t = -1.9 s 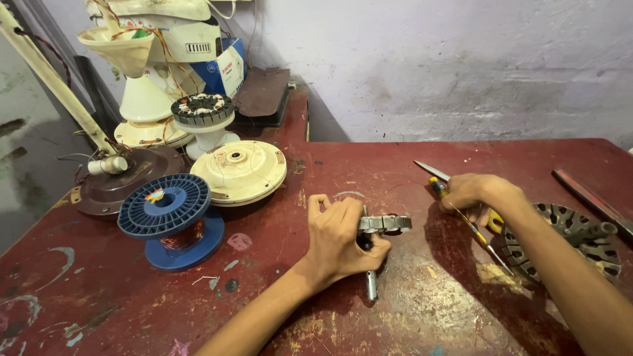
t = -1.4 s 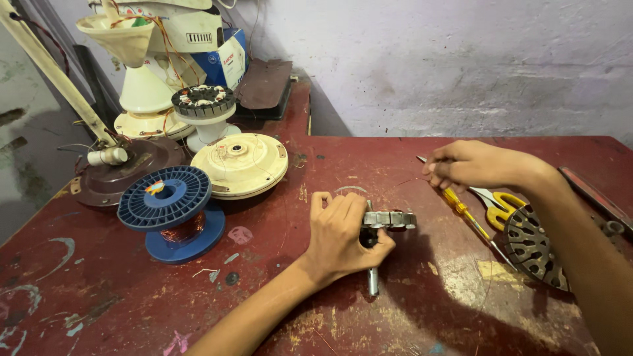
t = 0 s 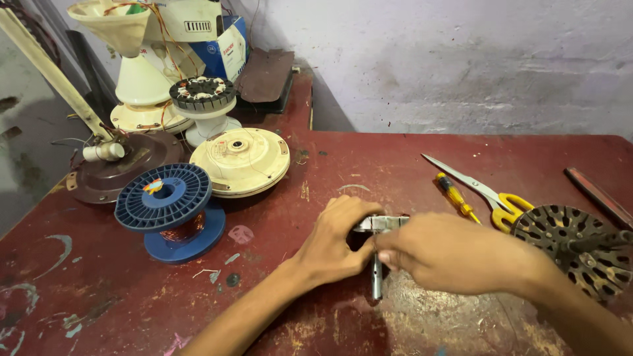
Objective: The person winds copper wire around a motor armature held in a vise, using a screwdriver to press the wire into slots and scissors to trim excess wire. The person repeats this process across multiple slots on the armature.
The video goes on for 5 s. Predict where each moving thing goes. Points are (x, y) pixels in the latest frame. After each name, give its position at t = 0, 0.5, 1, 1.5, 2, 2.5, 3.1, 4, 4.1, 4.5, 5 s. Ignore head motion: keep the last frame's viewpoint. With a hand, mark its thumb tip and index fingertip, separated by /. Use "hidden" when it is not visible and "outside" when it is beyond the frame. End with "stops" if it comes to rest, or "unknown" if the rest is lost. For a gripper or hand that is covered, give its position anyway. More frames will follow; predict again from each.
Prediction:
silver motor armature with shaft: (378, 226) (386, 236) (385, 219) stops
thin copper wire strand: hidden (380, 264) (363, 254) (366, 260) (385, 240) (395, 232) (410, 205) (372, 181) (370, 185) (366, 180) (364, 176)
left hand: (378, 241)/(381, 213) (373, 246)/(382, 220) (379, 231)/(381, 205) (379, 231)/(382, 207) (373, 235)/(380, 210) (382, 228)/(378, 205) stops
right hand: (385, 255)/(393, 258) (398, 296)/(402, 299) (350, 277)/(374, 287) (359, 277)/(385, 294) (389, 253)/(408, 270) (414, 233)/(438, 237) (410, 202)/(416, 199) (377, 172)/(376, 166) (377, 176)/(375, 171) (372, 172)/(369, 168) (375, 164)/(367, 161)

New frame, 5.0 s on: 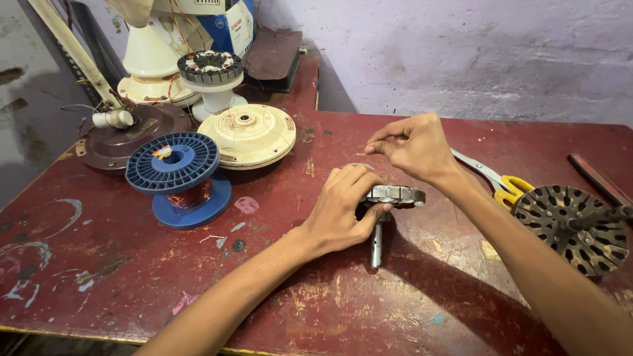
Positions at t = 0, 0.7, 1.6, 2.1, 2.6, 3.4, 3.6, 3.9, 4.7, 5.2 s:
silver motor armature with shaft: (388, 199) (389, 199) (386, 199) (378, 198) (371, 197) (371, 196) (371, 196) (378, 197) (387, 199) (387, 200)
thin copper wire strand: (368, 156) (381, 157) (378, 185) (386, 203) (377, 224) (374, 220) (374, 220) (388, 221) (400, 288) (413, 222)
left hand: (388, 208)/(381, 188) (387, 207)/(373, 187) (388, 209)/(380, 177) (370, 214)/(377, 186) (360, 209)/(373, 185) (375, 208)/(377, 183) (377, 206)/(376, 183) (377, 211)/(379, 183) (384, 208)/(380, 182) (389, 211)/(383, 184)
right hand: (379, 145)/(372, 142) (385, 140)/(390, 138) (380, 188)/(383, 177) (393, 206)/(390, 196) (389, 233)/(381, 232) (401, 236)/(398, 236) (400, 236)/(394, 237) (409, 231)/(399, 230) (471, 319)/(491, 292) (436, 249)/(429, 196)

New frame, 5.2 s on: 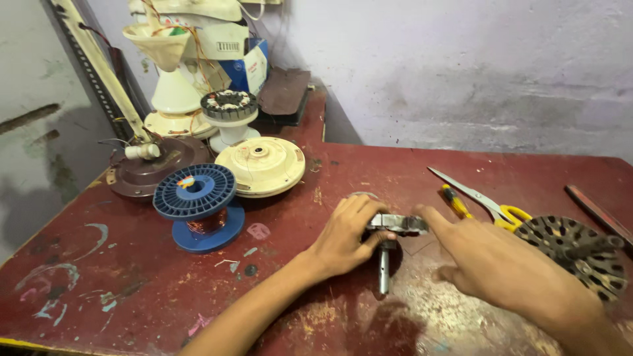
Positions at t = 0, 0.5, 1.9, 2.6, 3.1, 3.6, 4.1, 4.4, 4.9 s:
silver motor armature with shaft: (392, 227) (393, 227) (392, 231) (390, 230) (392, 230) (392, 229) (382, 229) stops
thin copper wire strand: (417, 249) (418, 215) (411, 193) (379, 194) (373, 196) (380, 205) (382, 241) (380, 233) (383, 242)
left hand: (394, 238)/(387, 212) (395, 236)/(387, 214) (392, 240)/(387, 212) (390, 240)/(382, 220) (395, 241)/(388, 216) (387, 239)/(385, 216) (377, 235)/(384, 212) (378, 231)/(373, 204) (380, 233)/(386, 207)
right hand: (440, 276)/(432, 224) (417, 215)/(421, 215) (420, 172)/(428, 170) (382, 181)/(386, 178) (376, 190)/(387, 186) (386, 190)/(405, 194) (384, 248)/(401, 242) (382, 234)/(401, 226) (386, 250)/(401, 240)

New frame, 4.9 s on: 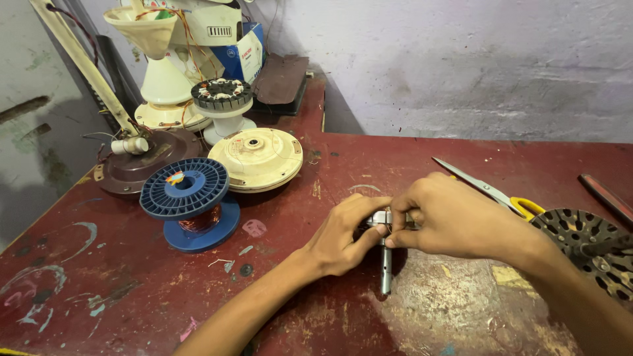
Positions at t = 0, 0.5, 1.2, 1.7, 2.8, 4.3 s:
silver motor armature with shaft: (385, 222) (388, 220) (395, 223) stops
thin copper wire strand: (386, 237) (383, 235) (379, 249) (355, 280) stops
yellow-handled screwdriver: (479, 215) (479, 215) (479, 215) (479, 215) (480, 176) (487, 289)
left hand: (382, 229)/(389, 201) (378, 218)/(391, 209) (388, 237)/(389, 211) (381, 243)/(388, 209) (392, 229)/(389, 208) (394, 230)/(391, 206)
right hand: (389, 246)/(405, 236) (394, 259)/(401, 258) (390, 308)/(396, 303) (401, 295)/(398, 294) (485, 199)/(487, 201) (445, 260)/(449, 251)

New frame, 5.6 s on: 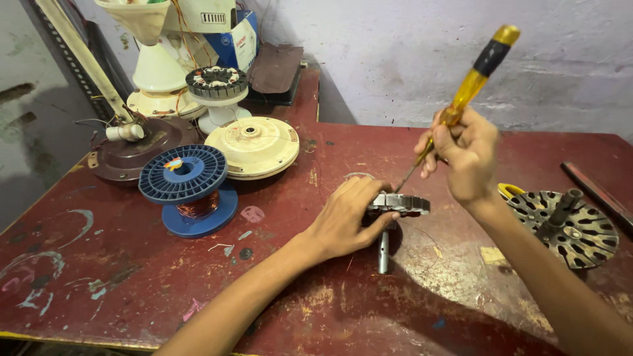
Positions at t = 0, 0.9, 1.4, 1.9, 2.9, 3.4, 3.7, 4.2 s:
silver motor armature with shaft: (393, 208) (393, 209) (390, 210) (378, 209) (393, 212) stops
yellow-handled screwdriver: (453, 114) (437, 119) (432, 156) (386, 168) (412, 148) (436, 196) (438, 202) (438, 202)
left hand: (394, 216)/(390, 189) (395, 219)/(390, 192) (391, 220)/(391, 192) (385, 219)/(385, 196) (392, 222)/(387, 201) (393, 222)/(391, 194) (393, 221)/(392, 197) (378, 208)/(392, 193)
right hand: (438, 122)/(434, 130) (424, 134)/(420, 140) (405, 174)/(403, 172) (382, 186)/(383, 188) (404, 179)/(398, 170) (447, 209)/(455, 213) (437, 204)/(459, 203) (390, 315)/(384, 272)

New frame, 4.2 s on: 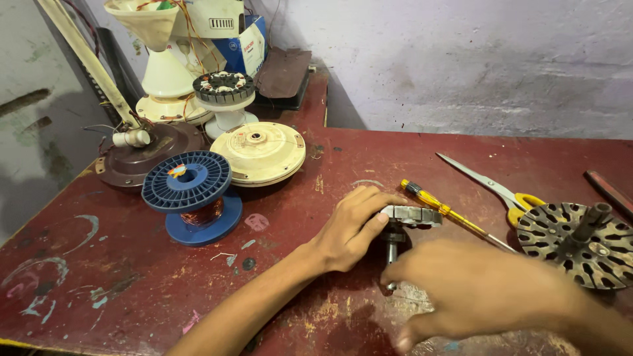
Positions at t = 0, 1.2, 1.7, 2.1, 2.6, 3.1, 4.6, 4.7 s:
thin copper wire strand: hidden (428, 182) (409, 175) (405, 170) (399, 182) (407, 178) (380, 266) (379, 268)
left hand: (386, 218)/(401, 201) (401, 229)/(402, 201) (393, 228)/(401, 203) (402, 229)/(401, 205) (405, 229)/(401, 206) (405, 228)/(397, 196) (392, 231)/(403, 203) (394, 231)/(401, 204)
right hand: (398, 332)/(392, 285) (448, 156)/(494, 168) (422, 147)/(468, 153) (419, 139)/(455, 160) (408, 165)/(440, 175) (420, 152)/(430, 174) (392, 328)/(403, 323) (387, 335)/(399, 330)

